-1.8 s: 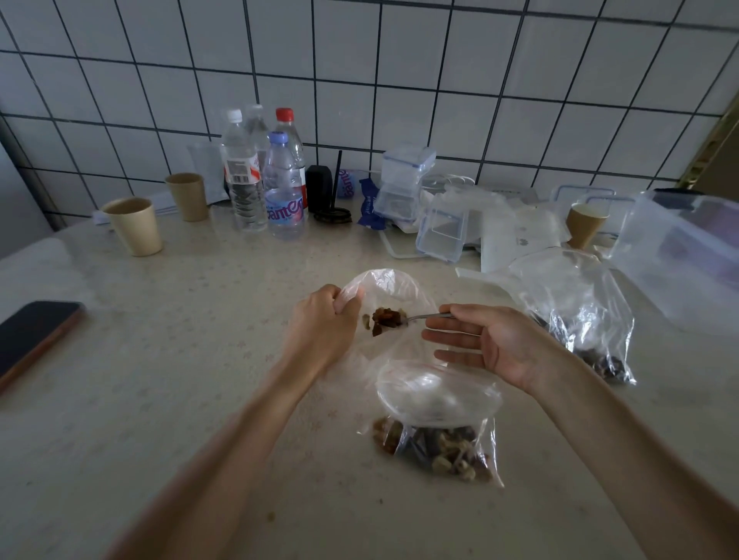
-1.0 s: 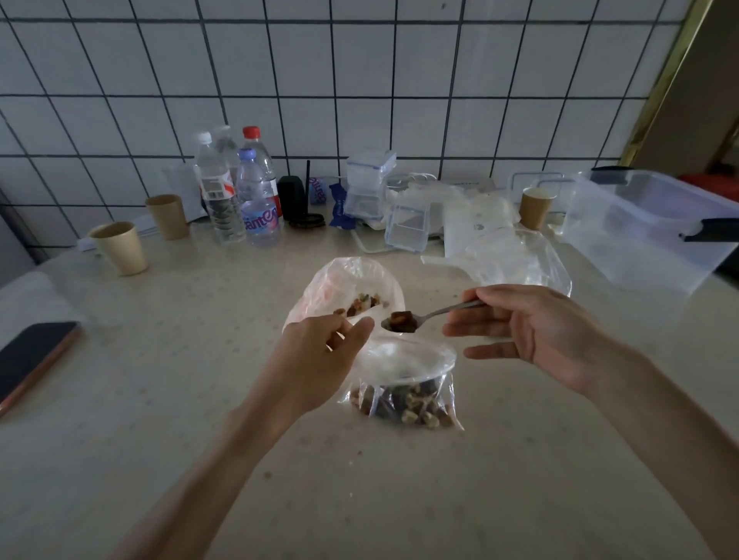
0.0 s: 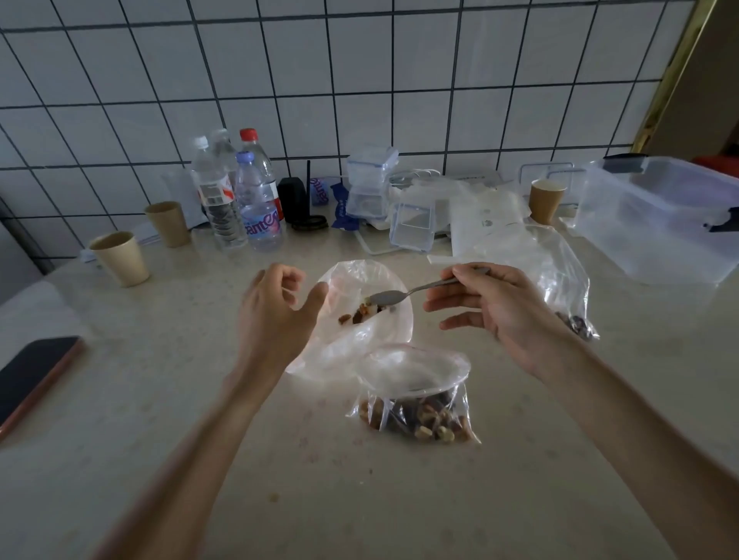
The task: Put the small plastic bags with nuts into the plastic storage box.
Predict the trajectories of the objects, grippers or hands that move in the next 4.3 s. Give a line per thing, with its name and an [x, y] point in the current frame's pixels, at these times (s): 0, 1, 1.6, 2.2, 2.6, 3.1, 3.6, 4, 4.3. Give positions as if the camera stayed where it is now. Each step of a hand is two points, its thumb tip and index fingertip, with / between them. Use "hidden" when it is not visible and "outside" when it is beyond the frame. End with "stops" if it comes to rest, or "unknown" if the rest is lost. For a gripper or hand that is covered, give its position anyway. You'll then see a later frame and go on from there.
metal spoon: [423, 288] [395, 308] [400, 297] [394, 302] [389, 305] [394, 299] [415, 286] [467, 336] [484, 353]
left hand: [326, 281]/[302, 281] [340, 295]/[322, 320] [336, 299]/[324, 327] [347, 287]/[335, 324] [334, 301]/[337, 318] [340, 288]/[336, 310] [324, 288]/[311, 277] [376, 347]/[363, 367] [369, 362]/[365, 380]
right hand: [457, 270]/[438, 283] [408, 292]/[397, 308] [413, 287]/[405, 293] [402, 295]/[394, 297] [406, 296]/[396, 302] [422, 290]/[410, 297] [457, 272]/[436, 280] [508, 313]/[486, 325] [514, 341]/[492, 346]

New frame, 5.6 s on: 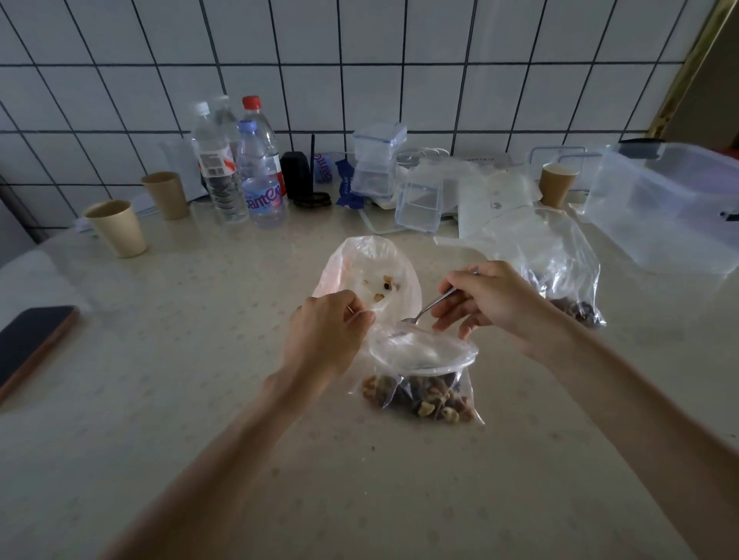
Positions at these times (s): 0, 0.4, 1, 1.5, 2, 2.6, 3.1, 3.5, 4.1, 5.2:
metal spoon: [436, 301] [428, 310] [435, 283] [411, 292] [412, 292] [415, 283] [404, 284] [402, 288] [413, 279] [499, 343]
left hand: [366, 308]/[360, 322] [368, 303]/[365, 314] [357, 286]/[356, 294] [367, 297]/[340, 284] [363, 281]/[357, 282] [362, 285]/[353, 280] [354, 273]/[358, 289] [349, 273]/[351, 284] [357, 273]/[348, 276] [363, 345]/[364, 364]
right hand: [449, 280]/[440, 296] [442, 297]/[432, 306] [467, 266]/[451, 275] [439, 270]/[426, 286] [437, 274]/[425, 291] [439, 269]/[428, 280] [425, 274]/[415, 280] [428, 279]/[416, 287] [444, 269]/[429, 277] [531, 336]/[509, 342]

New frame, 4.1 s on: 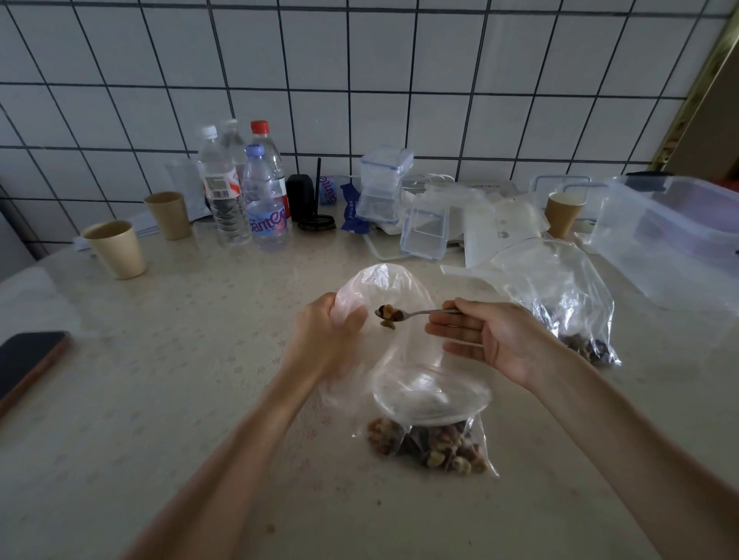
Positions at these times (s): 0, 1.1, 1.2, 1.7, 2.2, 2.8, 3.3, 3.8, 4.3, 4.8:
metal spoon: [420, 312] [518, 393] [513, 376] [450, 303] [435, 319] [431, 320] [478, 324] [502, 362] [499, 347] [424, 330]
thin pinkish-white plastic bag: [380, 323] [389, 331] [389, 331] [389, 331] [403, 325] [401, 319] [402, 337] [452, 412] stops
left hand: [362, 304]/[353, 307] [370, 386]/[371, 407] [371, 386]/[373, 407] [358, 310]/[310, 296] [372, 335]/[359, 349] [376, 311]/[369, 311] [367, 311]/[341, 291] [390, 378]/[383, 406] [373, 387]/[377, 408] [372, 389]/[373, 409]
right hand: [453, 303]/[437, 310] [553, 387]/[528, 391] [558, 365]/[531, 376] [479, 287]/[461, 302] [459, 304]/[444, 316] [468, 308]/[447, 319] [526, 301]/[502, 316] [551, 327]/[525, 351] [551, 322]/[527, 341] [460, 303]/[445, 319]

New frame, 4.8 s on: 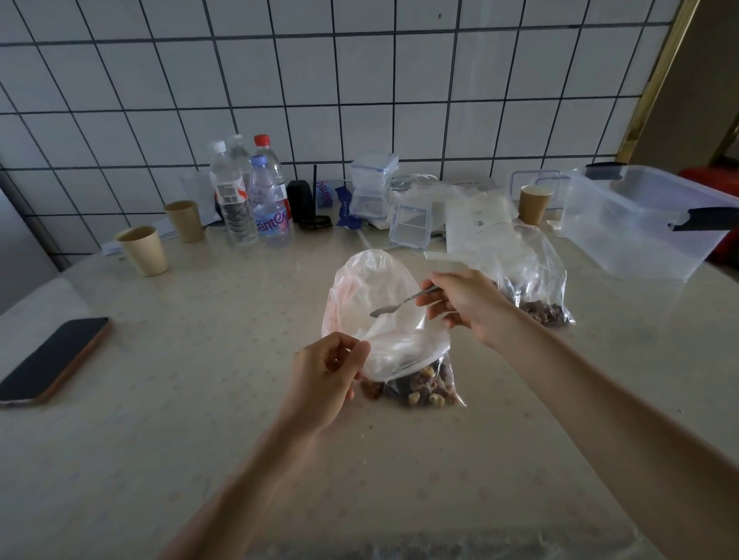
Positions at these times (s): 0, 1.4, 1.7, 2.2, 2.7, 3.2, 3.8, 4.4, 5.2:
clear zip bag of nuts: [408, 368] [414, 344] [416, 330] [430, 334] [410, 334] [414, 344] [414, 336] [422, 330] [428, 330]
left hand: [363, 344]/[365, 360] [376, 306]/[386, 329] [374, 297]/[390, 308] [411, 327]/[396, 308] [391, 281]/[385, 308] [382, 305]/[377, 296] [388, 312]/[390, 317] [378, 295]/[374, 293] [401, 269]/[408, 282]
right hand: [434, 275]/[423, 291] [444, 319]/[445, 340] [462, 315]/[440, 316] [466, 307]/[473, 307] [437, 296]/[434, 320] [461, 304]/[461, 299] [460, 295]/[444, 310] [471, 289]/[469, 294] [464, 282]/[459, 271]

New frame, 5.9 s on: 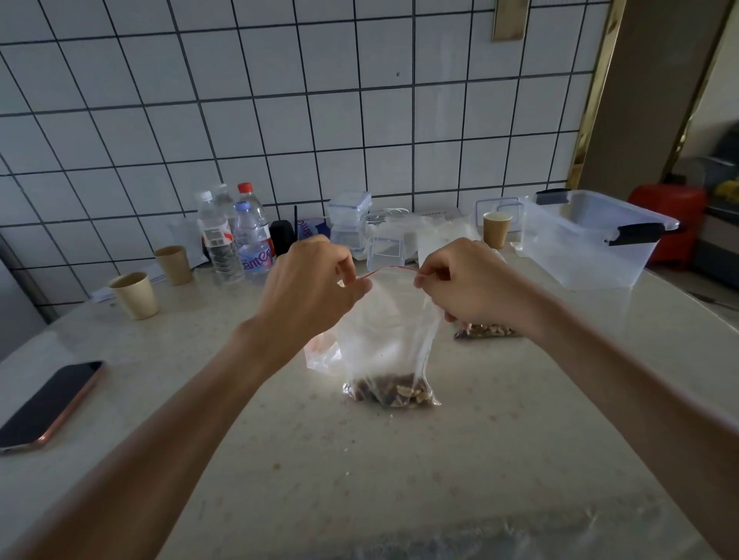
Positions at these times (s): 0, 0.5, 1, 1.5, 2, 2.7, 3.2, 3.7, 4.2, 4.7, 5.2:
clear zip bag of nuts: [389, 339] [389, 338] [385, 353] [385, 343] [386, 337] [384, 329] [471, 300] [485, 306] [486, 293] stops
left hand: [369, 281]/[349, 286] [336, 276]/[350, 273] [354, 314]/[372, 307] [359, 313]/[347, 297] [353, 302]/[340, 284] [364, 326]/[364, 337] [394, 361]/[400, 361] [392, 384]/[396, 382] [381, 352]/[393, 350] [439, 380]/[460, 387] outside
right hand: [427, 274]/[427, 295] [421, 274]/[413, 263] [382, 306]/[380, 316] [393, 323]/[413, 318] [412, 295]/[412, 286] [401, 357]/[418, 329] [499, 307]/[489, 318] [511, 308]/[513, 307] [561, 326]/[546, 323] outside unknown

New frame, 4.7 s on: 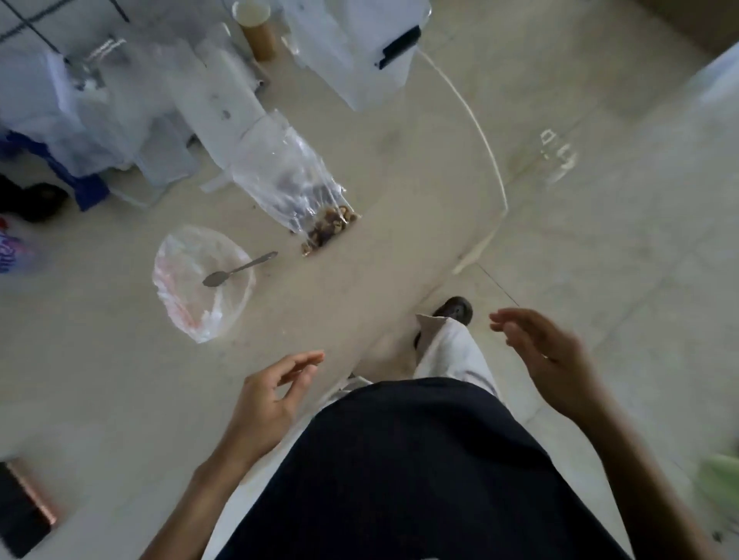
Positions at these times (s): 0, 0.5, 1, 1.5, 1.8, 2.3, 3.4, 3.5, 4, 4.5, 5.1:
clear storage box with black latches: [356, 40] [356, 40] [356, 40] [356, 40] [356, 40] [343, 23] [544, 142] [548, 158] [473, 210] [435, 124] [400, 123]
left hand: [316, 369]/[327, 355] [529, 229]/[544, 220] [545, 142]/[557, 135] [486, 64]/[494, 50] [477, 72]/[480, 52] [564, 45]/[552, 42] [719, 211]/[704, 208] [716, 227]/[700, 224] [597, 323]/[589, 312] [445, 268]/[445, 258] [358, 256]/[365, 245]
right hand: [510, 326]/[494, 317] [731, 228]/[710, 223] [713, 97]/[696, 98] outside outside [389, 2]/[381, 14] [571, 92]/[551, 102] [571, 107]/[553, 116] [493, 158]/[499, 164] [474, 88]/[465, 96] [432, 96]/[426, 99]

